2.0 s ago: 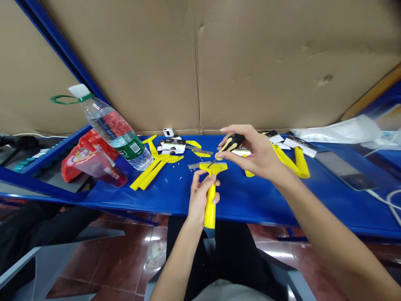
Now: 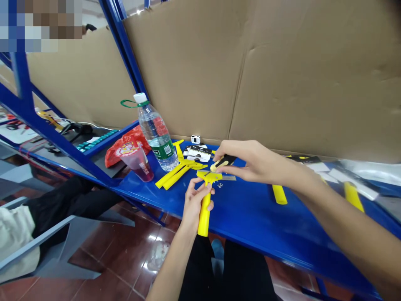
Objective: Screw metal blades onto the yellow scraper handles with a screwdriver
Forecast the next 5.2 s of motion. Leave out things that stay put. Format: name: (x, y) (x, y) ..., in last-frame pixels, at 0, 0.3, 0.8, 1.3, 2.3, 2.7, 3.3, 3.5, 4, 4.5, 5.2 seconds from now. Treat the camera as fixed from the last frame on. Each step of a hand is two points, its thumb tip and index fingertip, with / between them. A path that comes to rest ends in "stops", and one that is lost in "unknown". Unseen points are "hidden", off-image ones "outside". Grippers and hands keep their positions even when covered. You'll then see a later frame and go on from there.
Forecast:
right hand: (218, 171)/(218, 165) (222, 167)/(219, 159) (217, 164)/(222, 153) (227, 168)/(226, 164) (227, 170)/(225, 165) (224, 168)/(225, 161) (229, 167)/(230, 164) (227, 166)/(228, 162) (221, 164)/(227, 162) (219, 170)/(223, 158) (217, 172)/(220, 160)

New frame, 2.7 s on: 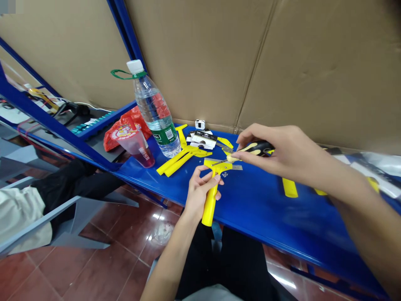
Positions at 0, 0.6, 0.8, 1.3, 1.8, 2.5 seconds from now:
left hand: (223, 176)/(210, 169) (222, 175)/(209, 170) (219, 174)/(205, 170) stops
right hand: (236, 157)/(236, 148) (242, 156)/(242, 153) (240, 155)/(239, 151) (232, 153)/(239, 150) (229, 159)/(235, 145) (226, 161)/(231, 148)

